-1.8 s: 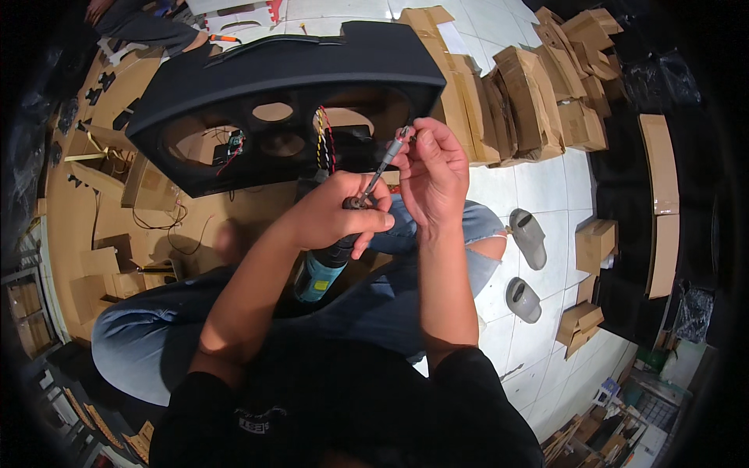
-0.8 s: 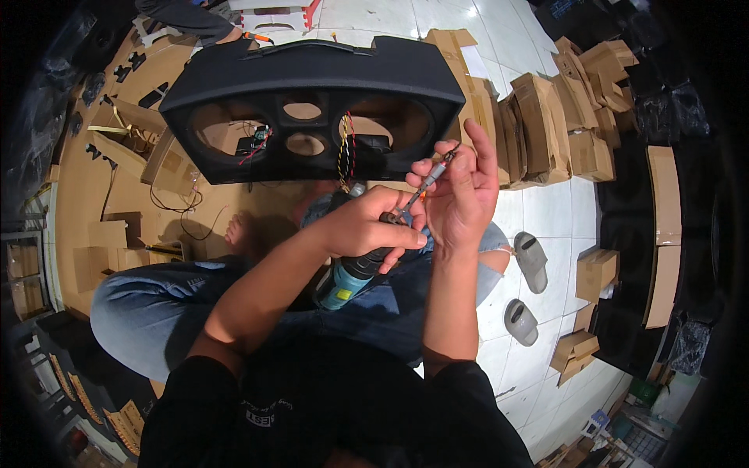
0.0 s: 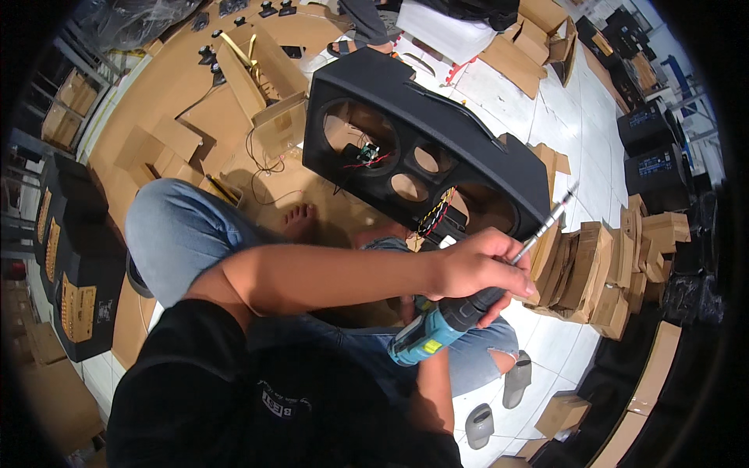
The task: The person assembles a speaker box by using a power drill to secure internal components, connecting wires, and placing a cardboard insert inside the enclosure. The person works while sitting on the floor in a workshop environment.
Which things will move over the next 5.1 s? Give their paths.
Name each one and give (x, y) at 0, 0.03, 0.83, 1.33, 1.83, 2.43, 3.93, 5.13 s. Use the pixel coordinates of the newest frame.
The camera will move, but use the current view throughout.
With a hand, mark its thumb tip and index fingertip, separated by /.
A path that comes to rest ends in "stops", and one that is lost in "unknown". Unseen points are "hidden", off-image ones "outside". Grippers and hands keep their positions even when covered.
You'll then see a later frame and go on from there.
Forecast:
teal and black cordless drill: (440, 325) (439, 325) (438, 314) (437, 314) (453, 320) (443, 263) (404, 204) (399, 197)
small green circuit board with wires: (370, 152) (370, 152) (377, 166) (388, 167) (386, 165) (403, 135) hidden hidden
small dark screw: (575, 187) (575, 189) (541, 171) (514, 157) (517, 163) (432, 144) hidden hidden
left hand: (527, 291)/(518, 288) (528, 284)/(517, 286) (362, 174)/(366, 156) (375, 168)/(379, 162) (385, 159)/(383, 153) (383, 121)/(384, 119) (400, 125)/(393, 124) (399, 121)/(390, 121)
right hand: (398, 296)/(426, 271) (400, 294)/(427, 271) (397, 300)/(429, 275) (384, 300)/(397, 295) (382, 307)/(392, 300) (387, 316)/(393, 307) (391, 229)/(385, 223) (378, 226)/(384, 220)

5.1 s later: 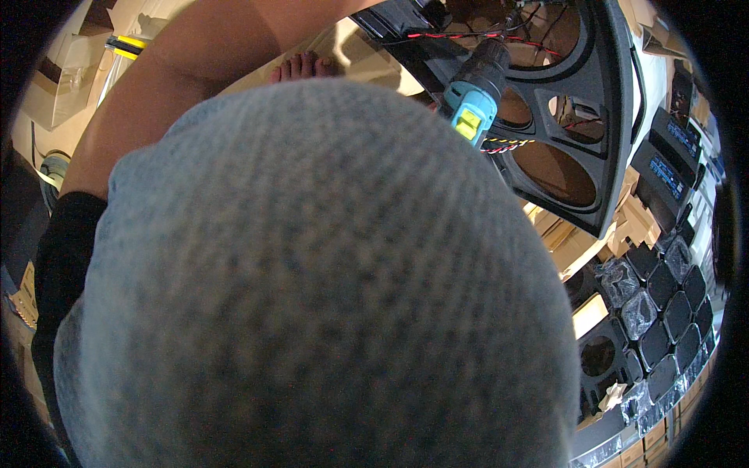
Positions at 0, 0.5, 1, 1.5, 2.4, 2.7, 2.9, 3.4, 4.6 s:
left hand: outside (411, 6)/outside (411, 9)/outside outside stops
right hand: (425, 130)/(433, 116) (409, 130)/(420, 118) (411, 128)/(422, 117) (411, 123)/(429, 115) (405, 125)/(413, 118) (406, 123)/(419, 120) (407, 121)/(417, 117) (405, 120)/(414, 116) (408, 115)/(426, 111)

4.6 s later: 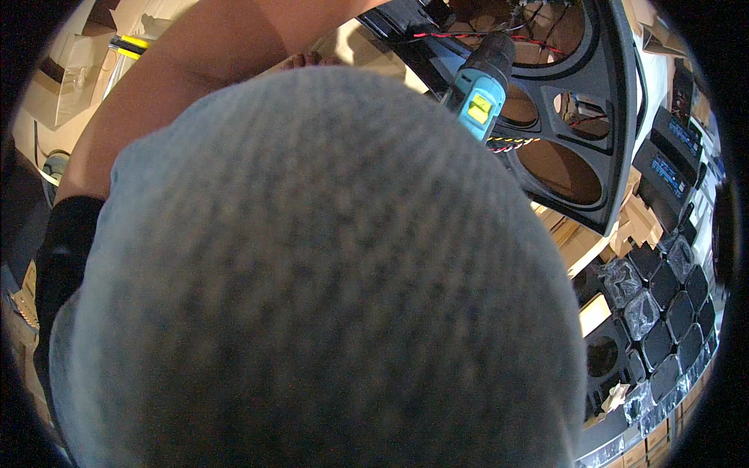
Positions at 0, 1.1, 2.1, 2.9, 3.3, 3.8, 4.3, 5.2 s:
teal and black cordless drill: (482, 89) (476, 87) (473, 88) (463, 89) (460, 89) (453, 88) (424, 207) (466, 270)
left hand: outside outside outside outside outside outside outside (491, 142)/(506, 154)
right hand: (412, 114)/(430, 110) (407, 115)/(469, 90) (409, 112)/(485, 90) (417, 108)/(491, 87) (421, 107)/(490, 86) (436, 108)/(485, 83) (427, 193)/(418, 175) (426, 270)/(477, 268)

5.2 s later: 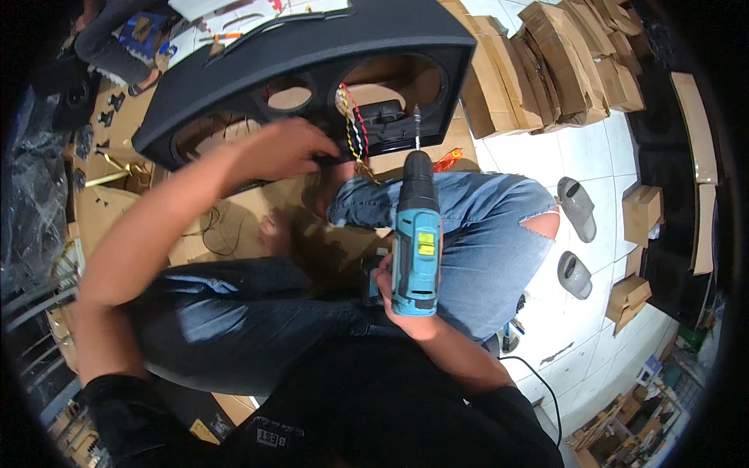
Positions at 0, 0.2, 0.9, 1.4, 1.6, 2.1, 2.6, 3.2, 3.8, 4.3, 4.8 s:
teal and black cordless drill: (417, 236) (439, 233) (427, 248) (420, 256) (422, 253) (441, 256) (340, 264) (364, 226) (251, 126) (249, 103) (241, 107)
small dark screw: hidden hidden (415, 93) (396, 84) (387, 84) (385, 77) (207, 129) (253, 112) (192, 100) hidden hidden
left hand: (312, 164)/(337, 150) (378, 153)/(398, 142) (404, 95)/(407, 89) (386, 80)/(393, 65) (379, 82)/(387, 58) (365, 78)/(375, 49) (193, 129)/(217, 117) (183, 113)/(178, 96) (301, 221)/(293, 214) (296, 224)/(288, 215) (293, 223)/(285, 215)
right hand: (382, 268)/(414, 226) (398, 265)/(418, 233) (410, 263)/(418, 229) (431, 253)/(406, 245) (399, 274)/(402, 248) (389, 289)/(397, 256) (325, 270)/(327, 241) (345, 260)/(341, 236) (266, 173)/(254, 144) (265, 149)/(267, 148) (260, 152)/(260, 152)

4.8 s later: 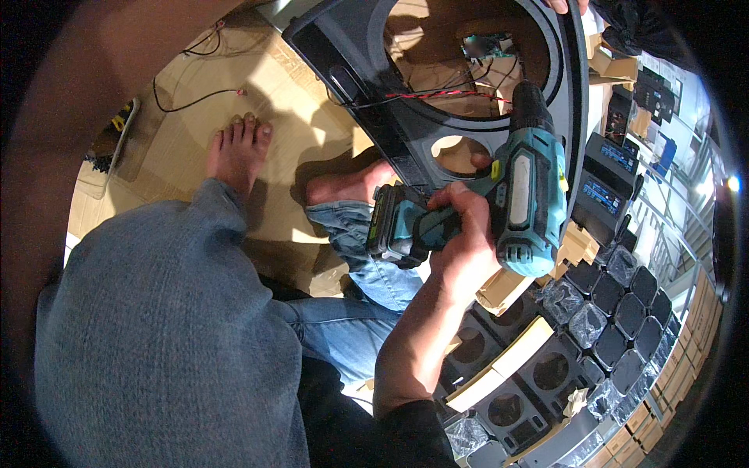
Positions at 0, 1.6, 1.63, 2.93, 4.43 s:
teal and black cordless drill: (524, 187) (531, 175) (531, 175) (520, 166) (444, 188)
right hand: (450, 192)/(448, 191) (449, 187)/(451, 188) (449, 186)/(452, 188) (456, 179)/(469, 160) (392, 208)/(421, 181)

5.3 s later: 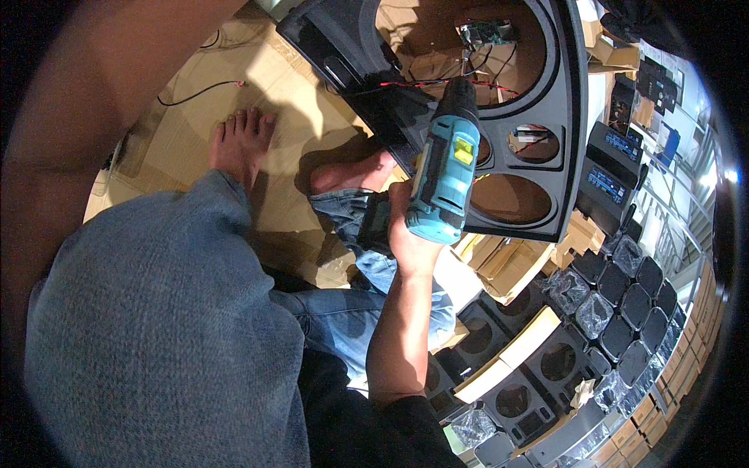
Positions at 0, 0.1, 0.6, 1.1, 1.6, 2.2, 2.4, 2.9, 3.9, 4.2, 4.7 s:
teal and black cordless drill: (447, 164) (450, 166) (459, 164) (453, 162) (449, 159) (430, 166) (398, 289) (477, 370) (384, 301) (374, 303) (372, 308)
left hand: (259, 138)/(263, 114) (258, 138)/(263, 114) (258, 136)/(262, 114) (258, 137)/(261, 114) (257, 136)/(260, 112) (261, 131)/(262, 111) (282, 99)/(282, 82) outside outside outside outside
right hand: (398, 182)/(417, 166) (399, 181)/(411, 171) (405, 183)/(423, 161) (399, 184)/(425, 162) (397, 178)/(425, 157) (381, 191)/(428, 150) (399, 309)/(428, 238) (454, 369)/(473, 365) (374, 313)/(396, 300) (366, 317)/(383, 305) (376, 307)/(386, 301)

